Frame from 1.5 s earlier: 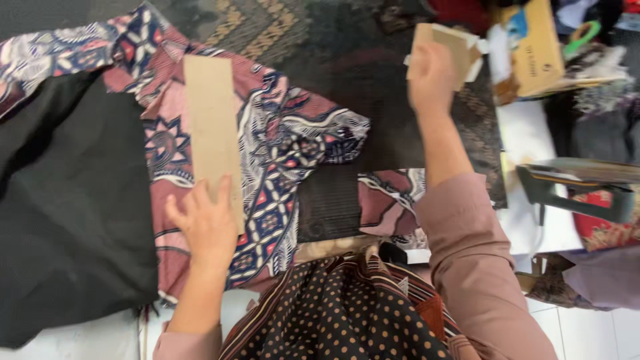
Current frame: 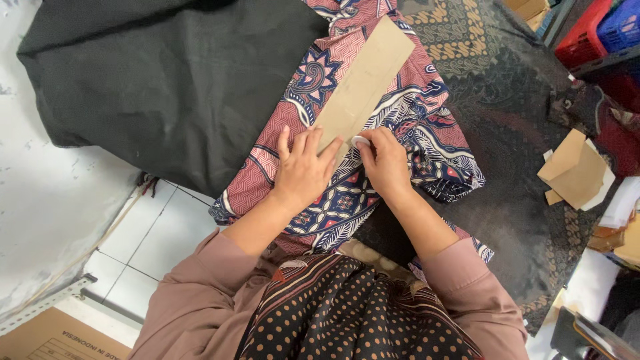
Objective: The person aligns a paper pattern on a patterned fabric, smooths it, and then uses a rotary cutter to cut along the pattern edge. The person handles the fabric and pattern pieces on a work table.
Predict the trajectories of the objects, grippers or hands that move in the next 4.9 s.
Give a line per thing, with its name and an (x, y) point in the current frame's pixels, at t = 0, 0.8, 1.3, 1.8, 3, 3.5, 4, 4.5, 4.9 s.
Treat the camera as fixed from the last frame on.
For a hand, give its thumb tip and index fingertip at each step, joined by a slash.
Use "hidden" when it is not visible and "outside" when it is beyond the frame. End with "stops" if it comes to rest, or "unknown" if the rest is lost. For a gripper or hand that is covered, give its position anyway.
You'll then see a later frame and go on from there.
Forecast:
long brown cardboard strip: (360, 93) (360, 106) (453, 232) (598, 238) (567, 205) stops
round white tailor's chalk: (360, 143) (485, 162) (562, 232) stops
small batik fabric pocket piece: (472, 248) (472, 248) (472, 248) (472, 248) (472, 248) (472, 248) (472, 248) (458, 263) (381, 286)
left hand: (335, 159)/(339, 137) (333, 160)/(314, 116) (420, 280)/(427, 263) (355, 185)/(361, 156) (361, 126)/(360, 125) (371, 148)/(371, 141) (368, 204)/(374, 197) (469, 240)/(472, 232) (359, 266)/(367, 261)
right hand: (358, 142)/(361, 137) (486, 170)/(488, 164) (493, 269)/(504, 238) (589, 260)/(622, 232) (372, 201)/(381, 177) (373, 203)/(382, 178) (524, 245)/(526, 238) (488, 259)/(500, 261) (426, 316)/(427, 308)

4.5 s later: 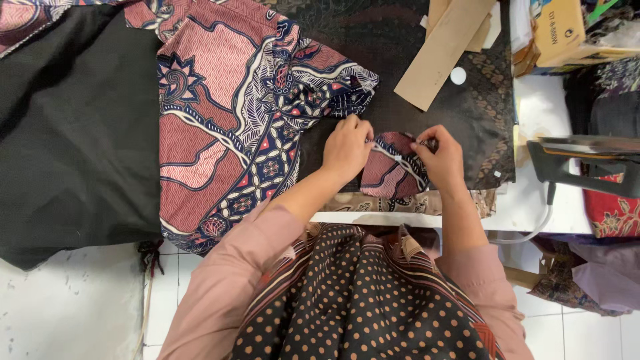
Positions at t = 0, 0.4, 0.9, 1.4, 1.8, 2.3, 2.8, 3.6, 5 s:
small batik fabric pocket piece: (395, 166) (318, 224) (263, 190) (275, 209) (276, 213) (269, 197) (267, 201) (262, 197) (263, 198)
left hand: (374, 143)/(370, 135) (272, 227)/(278, 219) (206, 147)/(201, 146) (203, 152)/(198, 153) (201, 163)/(194, 162) (196, 139)/(191, 138) (198, 141)/(193, 139) (196, 140)/(182, 127) (197, 138)/(183, 129)
right hand: (415, 145)/(425, 139) (355, 227)/(349, 221) (269, 141)/(271, 134) (272, 148)/(269, 146) (268, 156)/(258, 151) (267, 140)/(256, 134) (267, 140)/(254, 134) (264, 135)/(251, 130) (263, 135)/(250, 130)

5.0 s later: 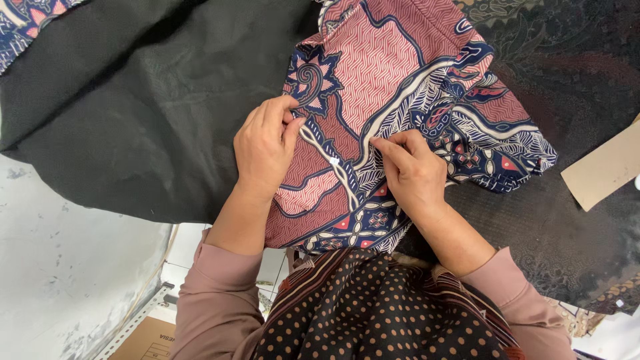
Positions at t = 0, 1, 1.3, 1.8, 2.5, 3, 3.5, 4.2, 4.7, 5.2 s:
long brown cardboard strip: (606, 167) (606, 167) (606, 167) (606, 167) (606, 167) (606, 167) outside (630, 113) stops
left hand: (303, 118)/(293, 104) (333, 158)/(336, 135) (333, 158)/(335, 135) (332, 171)/(330, 139) (321, 166)/(316, 137) (327, 159)/(326, 133) (320, 165)/(315, 140) (323, 167)/(322, 141) (314, 172)/(314, 162) (362, 232)/(360, 209)
right hand: (384, 150)/(374, 140) (405, 172)/(401, 158) (376, 198)/(372, 178) (347, 191)/(355, 148) (404, 207)/(411, 185) (618, 195)/outside (613, 163)/(639, 157) outside unknown

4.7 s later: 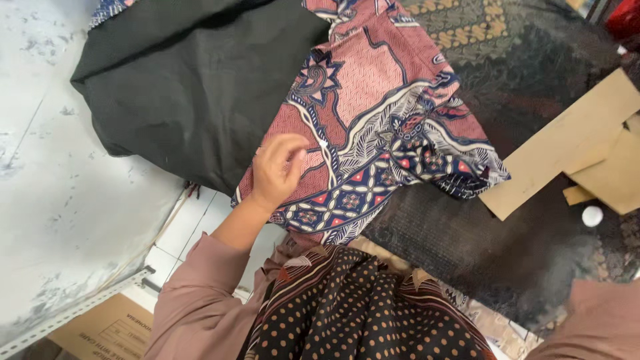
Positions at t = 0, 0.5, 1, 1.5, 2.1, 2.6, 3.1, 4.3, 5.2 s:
cream pocket-shaped paper template: (623, 186) (570, 167) (325, 163) (322, 152) (326, 150) (330, 148) (332, 150) (327, 152) (319, 153)
left hand: (308, 153)/(309, 144) (338, 207)/(339, 185) (304, 173)/(307, 148) (305, 163)/(303, 141) (308, 159)/(306, 141) (309, 160)/(307, 141) (310, 159)/(308, 144) (301, 157)/(307, 145) (306, 132)/(297, 118)

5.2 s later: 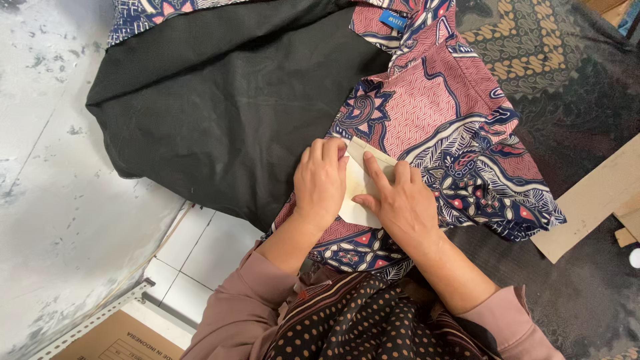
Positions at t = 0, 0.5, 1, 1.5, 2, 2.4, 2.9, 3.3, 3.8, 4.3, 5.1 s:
left hand: (348, 158)/(342, 143) (359, 178)/(357, 158) (359, 198)/(359, 181) (332, 196)/(326, 181) (324, 188)/(320, 185) (325, 191)/(324, 184) (325, 191)/(322, 186) (323, 190)/(343, 173) (327, 189)/(342, 174) (332, 191)/(342, 175) (332, 189)/(342, 174)
right hand: (355, 200)/(367, 154) (362, 200)/(367, 153) (361, 198)/(356, 150) (354, 201)/(358, 148) (355, 197)/(358, 147) (355, 196)/(359, 146) (356, 196)/(366, 146) (361, 213)/(389, 177) (360, 221)/(388, 185) (405, 227)/(413, 202) (382, 234)/(397, 200)

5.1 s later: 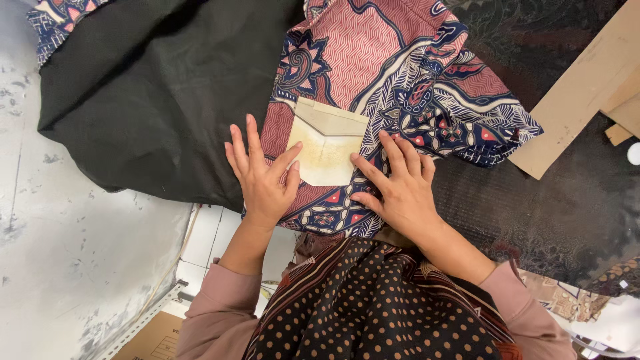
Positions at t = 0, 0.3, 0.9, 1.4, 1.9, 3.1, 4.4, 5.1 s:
small batik fabric pocket piece: (320, 148) (320, 148) (318, 165) (317, 141) (330, 124) (501, 219) (482, 296) (468, 213)
cream pocket-shaped paper template: (326, 142) (325, 142) (580, 191) (574, 235) (610, 278) (623, 258) stops
left hand: (295, 163)/(300, 146) (296, 162)/(300, 144) (360, 154)/(370, 138) (355, 123)/(361, 116) (378, 113)/(378, 108) outside (476, 239)/(518, 199) (463, 176)/(472, 165)
right hand: (355, 194)/(359, 156) (353, 136)/(366, 111) (625, 225)/(634, 216) (585, 260)/(616, 256) (567, 290)/(594, 290) (537, 229)/(557, 220) (552, 299)/(537, 300) (514, 221)/(514, 209)

